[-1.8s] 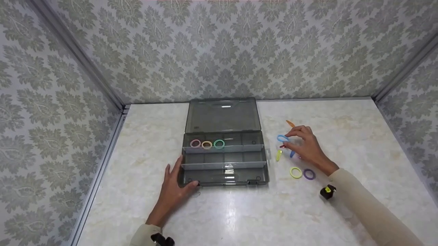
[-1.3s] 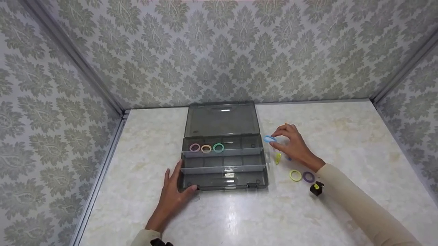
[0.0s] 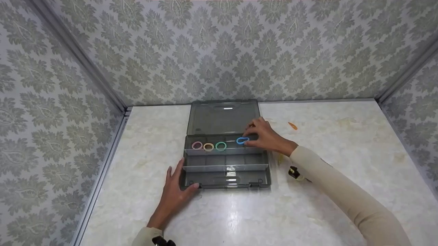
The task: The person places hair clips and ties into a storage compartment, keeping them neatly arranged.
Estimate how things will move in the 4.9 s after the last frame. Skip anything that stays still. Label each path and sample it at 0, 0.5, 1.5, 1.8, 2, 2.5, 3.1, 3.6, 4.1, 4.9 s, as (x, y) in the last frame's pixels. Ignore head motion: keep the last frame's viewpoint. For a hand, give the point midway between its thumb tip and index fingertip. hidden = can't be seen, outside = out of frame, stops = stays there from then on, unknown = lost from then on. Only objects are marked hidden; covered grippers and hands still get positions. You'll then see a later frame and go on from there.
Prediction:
blue hair tie: (242, 141) (236, 143) (230, 147) stops
right hand: (240, 141) (234, 143) (228, 143) (236, 137) (245, 134) (266, 127) (284, 124) (290, 125) stops

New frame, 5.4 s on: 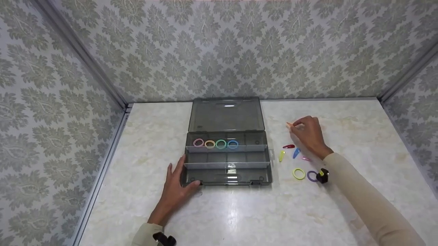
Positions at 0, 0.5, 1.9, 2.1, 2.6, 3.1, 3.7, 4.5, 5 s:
orange hair clip: (291, 125) (281, 128) (243, 140) (238, 142) (226, 146) (220, 151) (211, 158) (208, 161) (208, 161)
right hand: (288, 126) (278, 129) (241, 140) (236, 142) (224, 145) (217, 149) (209, 156) (202, 160) (207, 156)

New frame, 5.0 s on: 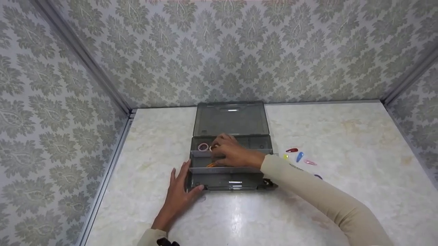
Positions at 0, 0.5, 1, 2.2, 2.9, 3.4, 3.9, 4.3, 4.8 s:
dark red hair clip: (292, 150) (292, 150) (292, 150) (292, 150) (292, 149) (288, 141) (278, 135) (265, 137) (249, 142)
right hand: (210, 160) (233, 154) (256, 150) (289, 149) (289, 150) (285, 142) (276, 137) (261, 138) (245, 143)

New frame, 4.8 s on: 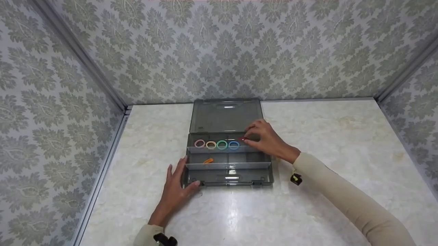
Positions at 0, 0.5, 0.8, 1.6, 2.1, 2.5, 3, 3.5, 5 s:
dark red hair clip: (246, 139) (232, 145) (224, 149) (217, 156) stops
right hand: (241, 140) (227, 145) (221, 149) (215, 155) (214, 154) (214, 153) (233, 144) (258, 134) (279, 153)

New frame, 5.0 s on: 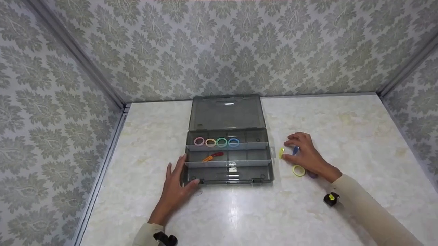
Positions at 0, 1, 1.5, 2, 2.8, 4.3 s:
yellow hair clip: (281, 153) (281, 153) (281, 153) (281, 153) (280, 154) (244, 146)
right hand: (279, 150) (276, 153) (276, 154) (276, 154) (275, 154) (240, 146)

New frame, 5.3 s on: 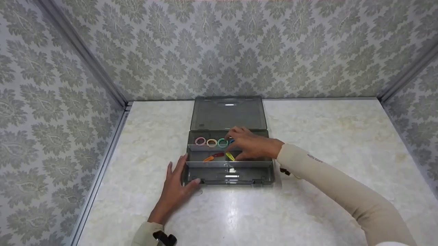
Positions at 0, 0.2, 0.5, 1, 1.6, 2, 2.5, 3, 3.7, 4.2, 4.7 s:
right hand: (226, 156) (225, 157) (225, 158) (228, 154) (249, 149) (262, 147) (280, 144) (295, 147) (301, 154) stops

